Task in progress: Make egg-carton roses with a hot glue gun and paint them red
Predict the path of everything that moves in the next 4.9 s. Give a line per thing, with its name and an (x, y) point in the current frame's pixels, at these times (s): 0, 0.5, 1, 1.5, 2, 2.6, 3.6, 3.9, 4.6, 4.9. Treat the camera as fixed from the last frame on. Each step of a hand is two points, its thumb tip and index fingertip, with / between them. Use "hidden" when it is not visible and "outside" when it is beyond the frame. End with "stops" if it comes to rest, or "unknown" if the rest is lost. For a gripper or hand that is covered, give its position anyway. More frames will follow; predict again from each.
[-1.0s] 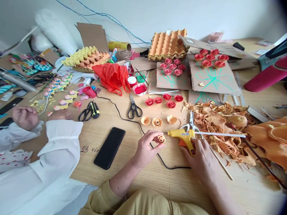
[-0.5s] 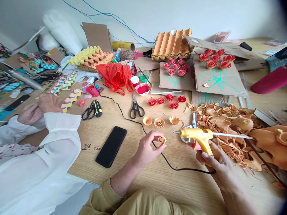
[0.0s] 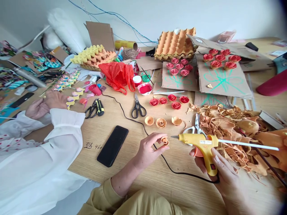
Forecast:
yellow hot glue gun: (204, 145) (201, 149) (200, 151) (201, 154) (203, 154) (200, 140) (194, 139) stops
unpainted orange egg-carton rose: (165, 141) (165, 142) (165, 142) (165, 143) (164, 142) (165, 142) (176, 155) (176, 156) stops
left hand: (169, 147)/(168, 137) (170, 148)/(168, 138) (169, 148)/(167, 138) (169, 147)/(168, 140) (169, 147)/(166, 139) (168, 146)/(166, 139) (181, 163)/(178, 154) (181, 164)/(179, 155) (183, 164)/(179, 158) (183, 163)/(180, 157)
right hand: (212, 154)/(196, 154) (207, 157)/(194, 156) (207, 164)/(198, 164) (206, 162)/(197, 164) (207, 164)/(200, 159) (200, 150)/(202, 147) (180, 161)/(177, 155) (180, 161)/(178, 156) (182, 161)/(179, 158) (183, 161)/(180, 157)

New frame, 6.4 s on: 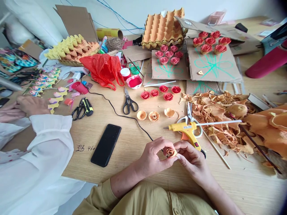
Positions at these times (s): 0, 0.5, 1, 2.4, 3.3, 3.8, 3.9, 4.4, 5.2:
unpainted orange egg-carton rose: (171, 153) (172, 152) (170, 149) (167, 150) (170, 150) (170, 151) (170, 151) (171, 150) (162, 144)
left hand: (178, 156)/(174, 155) (177, 156)/(175, 153) (176, 153)/(173, 150) (174, 155)/(169, 150) (175, 155)/(172, 150) (176, 156)/(172, 151) (176, 155)/(172, 151) (175, 154)/(173, 152) (166, 148)/(165, 147)
right hand: (176, 155)/(173, 153) (177, 155)/(174, 149) (176, 153)/(173, 149) (172, 155)/(169, 150) (174, 155)/(171, 150) (175, 154)/(173, 151) (175, 154)/(172, 150) (174, 154)/(173, 147) (166, 148)/(164, 144)

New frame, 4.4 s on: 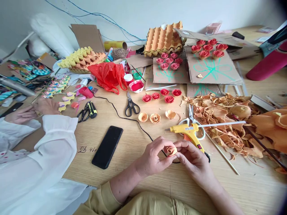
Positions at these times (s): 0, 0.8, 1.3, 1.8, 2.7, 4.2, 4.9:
unpainted orange egg-carton rose: (172, 150) (162, 143) (162, 143) (162, 145) stops
left hand: (176, 155)/(174, 152) (167, 148)/(166, 146) (166, 147)/(165, 145) (166, 149)/(166, 147) (167, 150)/(168, 145) (166, 151)/(167, 143) (167, 151)/(166, 145)
right hand: (176, 155)/(174, 148) (167, 148)/(165, 144) (166, 146)/(164, 143) (166, 149)/(165, 146) (168, 149)/(166, 139) (175, 150)/(169, 160) (169, 151)/(166, 147)

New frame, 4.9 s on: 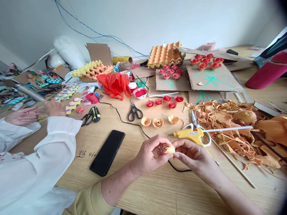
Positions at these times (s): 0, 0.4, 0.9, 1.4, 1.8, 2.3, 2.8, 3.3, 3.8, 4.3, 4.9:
yellow hot glue gun: (194, 136) (194, 136) (194, 136) (194, 136) (194, 136) (194, 136) (192, 135) (194, 135) (194, 125) (199, 123) (194, 130)
unpainted orange egg-carton rose: (169, 149) (169, 150) (169, 151) (169, 152) (169, 150) (169, 151) (162, 140) (159, 136) (157, 136) (153, 136) (153, 130)
left hand: (172, 155)/(170, 148) (173, 156)/(172, 151) (173, 156)/(173, 153) (173, 156)/(174, 153) (173, 154)/(173, 150) (173, 155)/(174, 153) (164, 143)/(167, 140) (161, 140)/(163, 134) (160, 139)/(159, 135) (162, 139)/(160, 135) (160, 135)/(157, 129)
right hand: (174, 154)/(171, 151) (174, 153)/(171, 152) (174, 153)/(171, 152) (173, 155)/(169, 151) (174, 152)/(171, 150) (173, 153)/(170, 153) (193, 137)/(196, 135) (191, 146)/(202, 144) (195, 135)/(199, 136) (202, 139)/(194, 140) (198, 140)/(189, 145)

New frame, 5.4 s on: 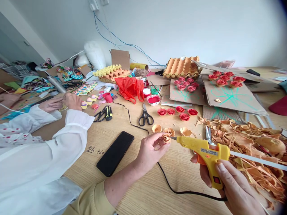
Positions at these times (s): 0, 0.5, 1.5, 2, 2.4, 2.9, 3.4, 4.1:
yellow hot glue gun: (208, 155) (208, 157) (208, 158) (202, 163) (216, 143) (202, 145) (209, 147) (209, 147)
unpainted orange egg-carton rose: (166, 138) (166, 139) (166, 140) (165, 138) (166, 139) (128, 116) (185, 168) (179, 157)
left hand: (171, 144)/(170, 138) (168, 144)/(169, 138) (169, 145)/(170, 138) (168, 143)/(167, 138) (169, 143)/(166, 136) (134, 117)/(127, 115) (192, 178)/(186, 165) (179, 162)/(181, 156)
right hand: (214, 164)/(199, 165) (212, 167)/(200, 169) (212, 171)/(199, 167) (209, 179)/(200, 163) (214, 154)/(207, 153) (204, 152)/(206, 154) (198, 167)/(190, 143) (261, 149)/(249, 154)

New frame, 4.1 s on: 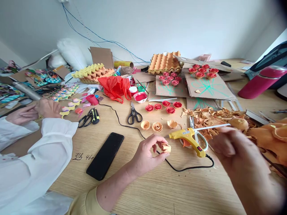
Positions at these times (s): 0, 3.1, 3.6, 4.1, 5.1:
unpainted orange egg-carton rose: (166, 148) (168, 153) stops
left hand: (166, 153)/(167, 147) (172, 155)/(170, 154) (170, 155)/(170, 154) (170, 156)/(171, 154) (170, 157)/(170, 157)
right hand: (227, 129)/(219, 135) (172, 155)/(168, 153) stops

